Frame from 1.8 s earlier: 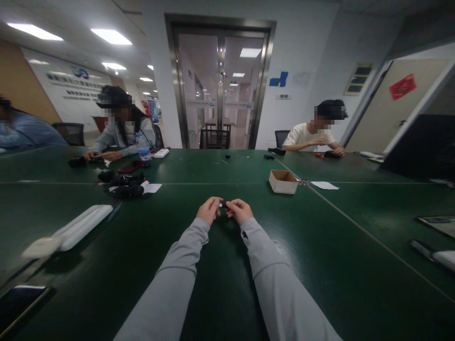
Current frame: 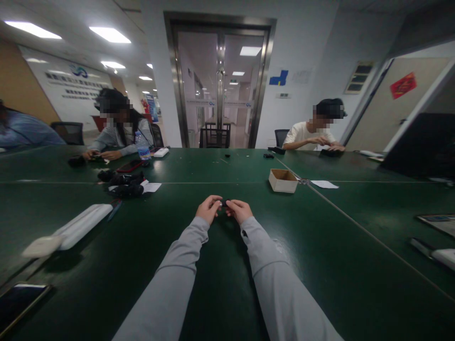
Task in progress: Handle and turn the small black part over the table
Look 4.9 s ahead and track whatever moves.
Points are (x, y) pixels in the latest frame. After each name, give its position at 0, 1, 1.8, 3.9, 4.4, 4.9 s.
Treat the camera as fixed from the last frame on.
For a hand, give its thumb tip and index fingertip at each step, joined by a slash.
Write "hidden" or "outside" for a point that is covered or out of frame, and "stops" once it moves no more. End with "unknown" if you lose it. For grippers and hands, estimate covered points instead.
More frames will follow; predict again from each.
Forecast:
small black part: (223, 204) (223, 202) (223, 204) hidden (289, 228) (247, 217)

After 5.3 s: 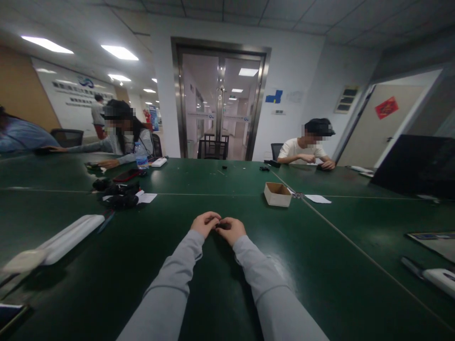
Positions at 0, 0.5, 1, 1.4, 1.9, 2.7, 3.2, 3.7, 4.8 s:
left hand: (219, 219)/(221, 217) (216, 220)/(217, 215) (215, 215)/(212, 215) (212, 212)/(211, 217) (208, 209)/(208, 221) (216, 215)/(215, 219) (215, 215)/(212, 211) (216, 220)/(210, 212) (217, 220)/(215, 212)
right hand: (217, 229)/(218, 225) (221, 220)/(221, 214) (222, 220)/(222, 211) (220, 222)/(221, 212) (219, 223)/(220, 212) (223, 217)/(224, 214) (222, 219)/(223, 215) (222, 219)/(222, 215) (223, 218)/(226, 213)

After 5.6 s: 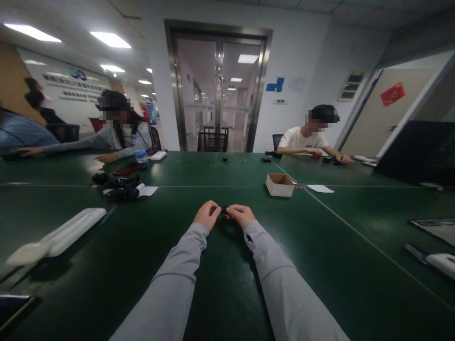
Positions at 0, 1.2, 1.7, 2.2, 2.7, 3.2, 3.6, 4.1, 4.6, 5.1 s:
left hand: (219, 206)/(219, 212) (219, 207)/(219, 211) (216, 204)/(218, 214) (219, 207)/(219, 212) (220, 208)/(219, 209) (220, 209)/(219, 202) (220, 209)/(220, 204) (220, 209)/(220, 203) (221, 210)/(220, 205) (220, 209)/(221, 206)

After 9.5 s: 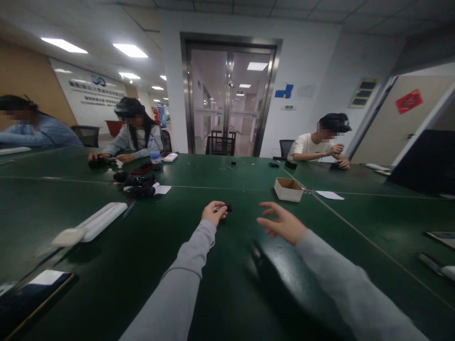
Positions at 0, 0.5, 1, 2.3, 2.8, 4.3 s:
left hand: (227, 206)/(224, 204) (232, 204)/(230, 203) (230, 202)/(229, 203) (229, 203)/(225, 206) (222, 201)/(224, 216) (227, 202)/(225, 213)

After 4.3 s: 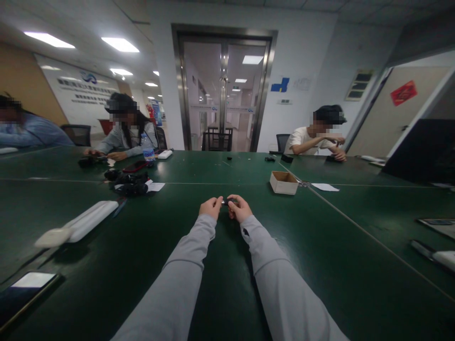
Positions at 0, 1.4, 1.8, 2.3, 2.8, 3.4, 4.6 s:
left hand: (222, 197)/(220, 208) (226, 201)/(224, 200) (224, 199)/(223, 204) (223, 199)/(221, 196) (223, 199)/(222, 197) (221, 201)/(220, 196) (222, 201)/(223, 197)

